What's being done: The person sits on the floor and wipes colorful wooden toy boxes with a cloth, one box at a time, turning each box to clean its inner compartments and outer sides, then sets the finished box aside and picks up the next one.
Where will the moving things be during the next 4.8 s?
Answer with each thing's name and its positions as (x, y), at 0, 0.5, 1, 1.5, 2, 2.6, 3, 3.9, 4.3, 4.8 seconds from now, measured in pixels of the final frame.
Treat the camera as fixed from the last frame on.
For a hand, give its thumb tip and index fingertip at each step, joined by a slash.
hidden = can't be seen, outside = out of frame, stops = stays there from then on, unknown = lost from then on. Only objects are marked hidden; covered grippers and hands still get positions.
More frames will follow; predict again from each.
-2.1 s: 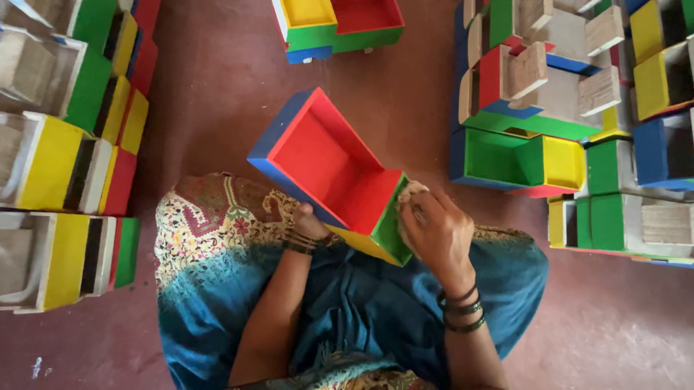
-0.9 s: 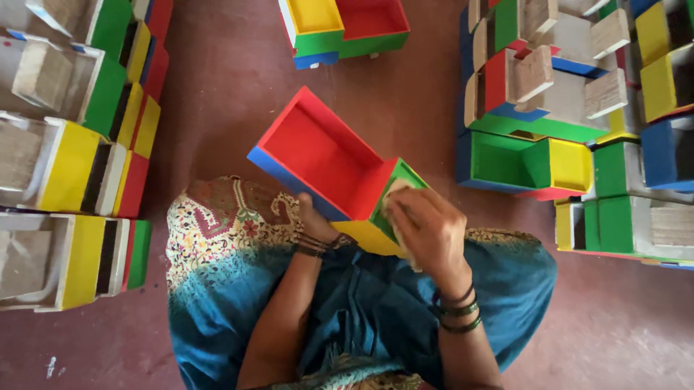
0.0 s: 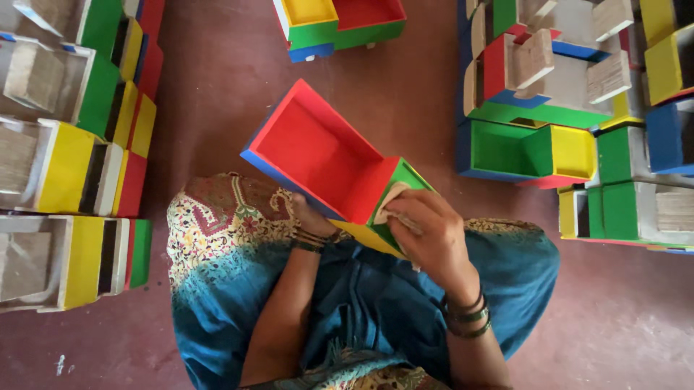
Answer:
wooden toy truck with green cab roof and blue-sided red bed: (336, 171) (354, 176) (363, 186) (365, 189) (377, 196) (385, 195) (378, 220) (370, 203) (368, 188) (379, 168)
beige wiping cloth: (394, 203) (431, 211) (414, 183) (416, 190) (456, 135) (457, 107) (346, 144) (373, 142) (456, 149) (308, 168)
left hand: (293, 194)/(321, 164) (332, 202)/(343, 180) (332, 214)/(342, 176) (332, 215)/(347, 179) (344, 216)/(361, 187) (355, 221)/(369, 186) (358, 220)/(371, 183) (356, 205)/(357, 178) (331, 196)/(351, 173) (328, 192)/(357, 166)
right hand: (395, 222)/(392, 205) (435, 215)/(434, 199) (428, 193)/(405, 188) (434, 202)/(415, 195) (488, 165)/(467, 141) (480, 123)/(465, 100) (354, 194)/(320, 176) (398, 175)/(382, 136) (498, 155)/(487, 124) (330, 214)/(310, 184)

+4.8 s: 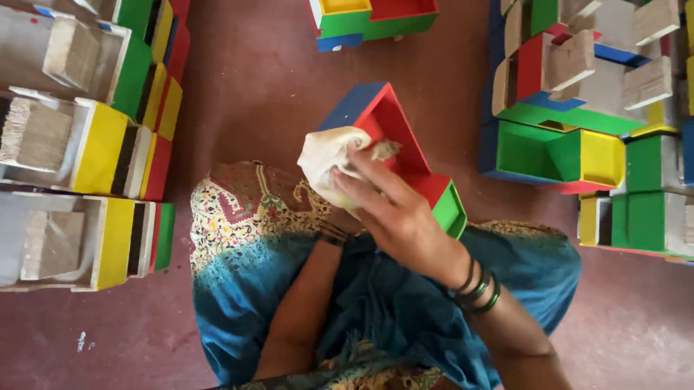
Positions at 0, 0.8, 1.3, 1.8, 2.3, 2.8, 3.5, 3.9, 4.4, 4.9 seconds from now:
wooden toy truck with green cab roof and blue-sided red bed: (396, 163) (361, 164) (347, 158) (337, 153) (346, 154) (342, 147) (336, 155) (327, 159) (330, 168) (305, 134)
beige wiping cloth: (334, 160) (581, 167) (430, 167) (404, 181) (395, 209) (373, 185) (422, 186) (435, 180) (434, 162) (434, 157)
left hand: (344, 184)/(373, 159) (311, 184)/(342, 155) (306, 182)/(335, 152) (306, 175)/(337, 151) (305, 175)/(338, 150) (295, 173)/(329, 144) (279, 177)/(310, 144) (267, 177)/(315, 144) (265, 180)/(302, 139) (268, 164)/(289, 124)
right hand: (352, 207)/(336, 176) (592, 201)/(608, 183) (426, 206)/(420, 179) (423, 198)/(425, 175) (390, 233)/(380, 222) (388, 216)/(372, 196) (423, 213)/(434, 196) (453, 191)/(459, 172) (434, 178)/(442, 150) (481, 174)/(497, 152)

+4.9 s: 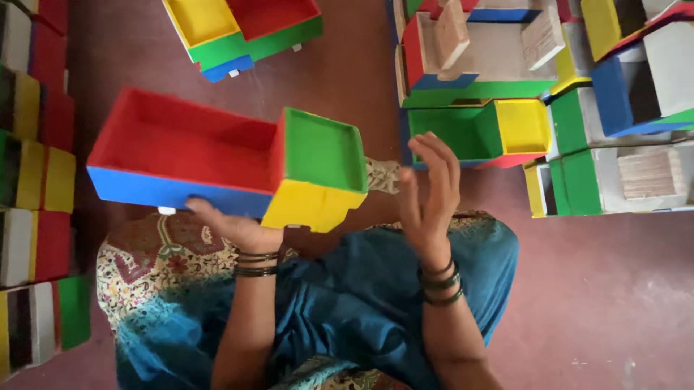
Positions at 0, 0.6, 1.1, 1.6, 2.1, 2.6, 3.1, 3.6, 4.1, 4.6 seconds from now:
wooden toy truck with green cab roof and blue-sided red bed: (233, 168) (291, 134) (416, 137) (461, 129) (492, 126) (512, 108) (504, 115) stops
left hand: (194, 209)/(220, 160) (328, 197)/(323, 185) (454, 191)/(350, 98) (499, 269)/(493, 205) (406, 213)/(355, 120) (437, 166)/(409, 66) (430, 170)/(409, 82) (426, 169)/(407, 81) (426, 168)/(405, 83) (431, 167)/(410, 81)
right hand: (405, 172)/(417, 146) (341, 208)/(398, 157) (393, 204)/(408, 162) (441, 181)/(420, 150) (471, 155)/(446, 130) (500, 134)/(472, 119) (493, 147)/(478, 136) (487, 147)/(473, 137) (486, 145)/(472, 137) (491, 145)/(478, 133)

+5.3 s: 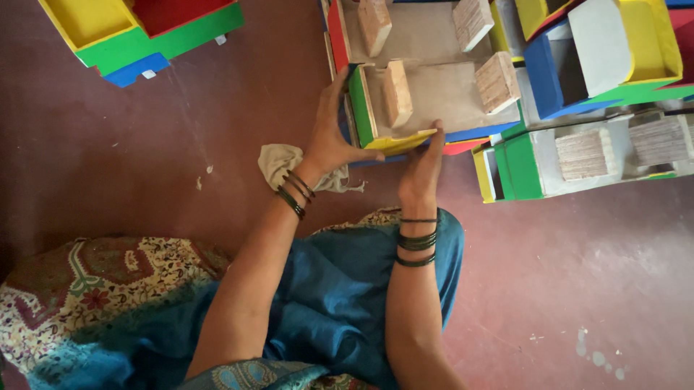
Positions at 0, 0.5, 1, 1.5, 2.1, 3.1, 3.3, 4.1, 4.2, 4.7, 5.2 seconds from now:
wooden toy truck with yellow cab roof and green-sided red bed: (144, 27) (144, 27) (144, 27) (144, 27) (144, 27) (181, 34) (209, 79) (270, 178) (271, 177) (269, 174) (278, 169)
beige wiping cloth: (287, 167) (287, 167) (287, 167) (287, 167) (289, 172) hidden hidden hidden hidden (117, 179) (156, 167)
left hand: (383, 159)/(344, 70) (386, 158)/(344, 78) (358, 142)/(321, 88) (223, 164)/(209, 142) (236, 165)/(217, 142) (193, 145)/(173, 137) (156, 144)/(152, 141) (229, 174)/(240, 160) (231, 174)/(241, 161) (237, 163)/(245, 153) (243, 151)/(250, 138)
right hand: (440, 127)/(428, 121) (442, 130)/(432, 126) (469, 131)/(448, 125) (441, 166)/(429, 161) (308, 180)/(306, 166) (241, 75)/(248, 68) (277, 121)/(279, 110) (313, 207)/(312, 204) (311, 208)/(313, 205) (300, 170)/(289, 155) (257, 184)/(240, 158)

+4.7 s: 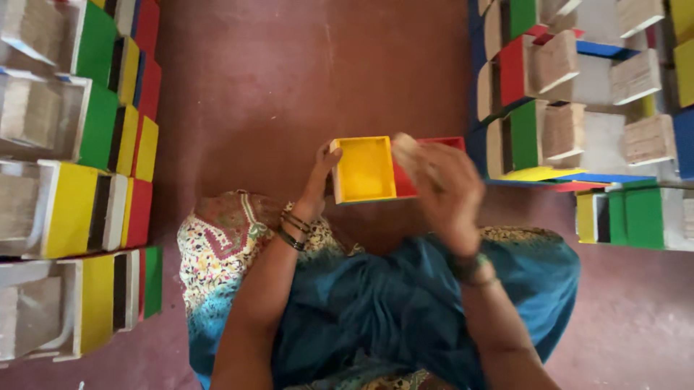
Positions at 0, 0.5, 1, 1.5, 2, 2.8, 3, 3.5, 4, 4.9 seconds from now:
beige wiping cloth: (406, 149) (352, 144) (364, 167) (360, 150) (429, 158) (428, 155) (406, 163) (419, 165) (410, 171) (398, 162)
left hand: (336, 152)/(336, 144) (342, 142)/(344, 132) (342, 146)/(341, 141) (337, 145)/(341, 139) (326, 151)/(328, 141) (315, 180)/(295, 167) (329, 179)/(309, 159) (329, 177)/(308, 156) (331, 177)/(310, 155) (341, 168)/(324, 151)
right hand: (420, 171)/(418, 156) (360, 175)/(354, 148) (389, 178)/(373, 164) (365, 180)/(349, 164) (429, 175)/(424, 161) (409, 160)/(410, 149) (389, 177)/(389, 158) (404, 166)/(410, 168) (391, 175)/(393, 164) (414, 167)/(403, 156)

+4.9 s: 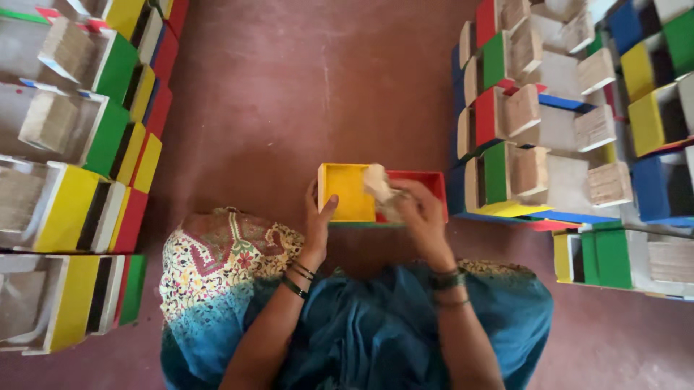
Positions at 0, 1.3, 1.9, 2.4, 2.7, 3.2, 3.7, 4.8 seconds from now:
beige wiping cloth: (381, 187) (355, 181) (375, 193) (380, 193) (379, 204) (399, 193) (410, 198) (439, 214)
left hand: (333, 197)/(319, 180) (327, 185)/(323, 168) (311, 186)/(314, 169) (314, 187)/(315, 169) (324, 187)/(322, 170) (329, 191)/(326, 173) (326, 193)/(322, 175) (319, 192)/(318, 171)
right hand: (401, 199)/(392, 187) (367, 195)/(360, 189) (370, 205)/(368, 192) (384, 198)/(382, 186) (377, 211)/(367, 200) (393, 203)/(392, 192) (401, 204)/(396, 195) (423, 224)/(440, 216)

